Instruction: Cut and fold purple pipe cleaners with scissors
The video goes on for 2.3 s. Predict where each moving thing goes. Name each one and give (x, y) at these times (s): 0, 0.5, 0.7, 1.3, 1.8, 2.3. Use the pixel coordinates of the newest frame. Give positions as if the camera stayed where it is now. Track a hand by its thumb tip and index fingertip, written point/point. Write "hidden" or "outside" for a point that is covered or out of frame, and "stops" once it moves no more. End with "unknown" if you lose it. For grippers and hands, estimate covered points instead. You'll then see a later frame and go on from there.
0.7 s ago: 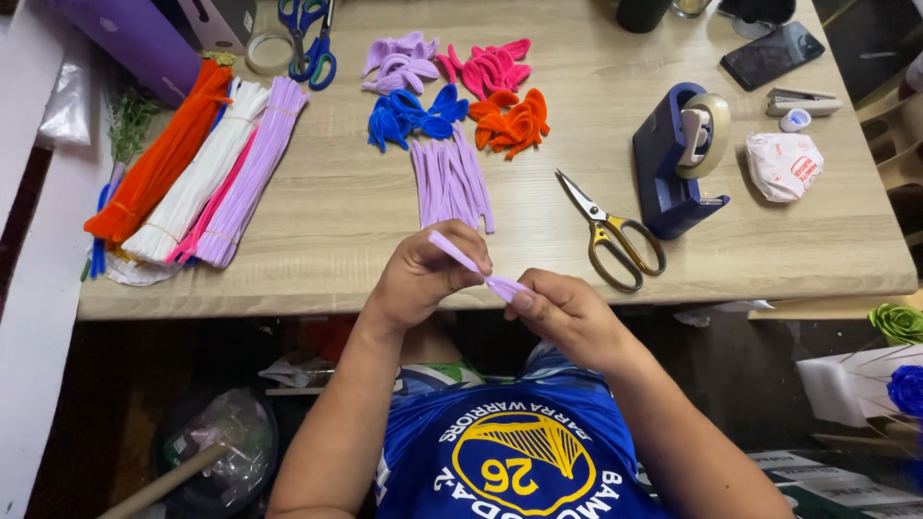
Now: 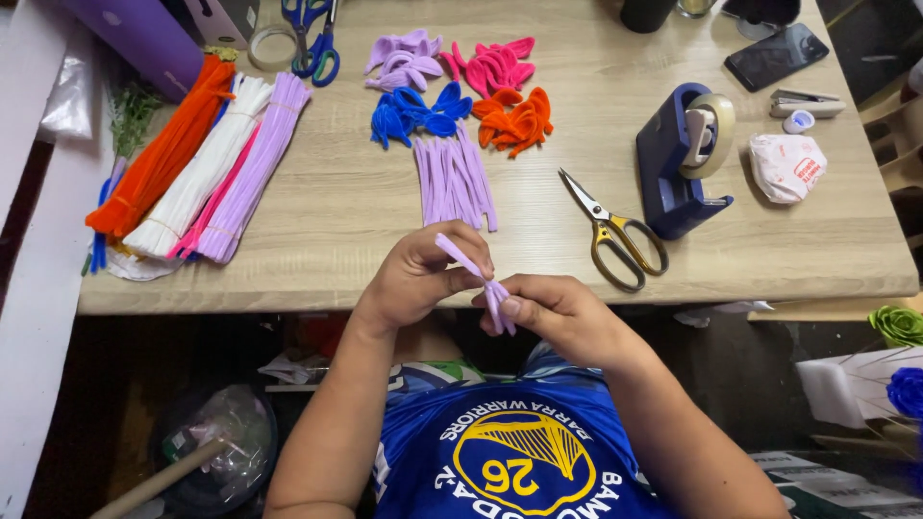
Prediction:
folded purple pipe cleaners: (483, 278) (475, 276) (479, 269) (481, 258) (471, 251) (477, 260)
left hand: (488, 282)/(489, 275) (480, 284)/(483, 278) (480, 270)/(485, 253) (481, 262)/(479, 260) (477, 260)/(478, 250) (486, 270)/(484, 259)
right hand: (497, 302)/(479, 314) (494, 295)/(488, 322) (496, 290)/(492, 317) (499, 277)/(490, 288) (487, 280)/(483, 285) (507, 268)/(503, 255)

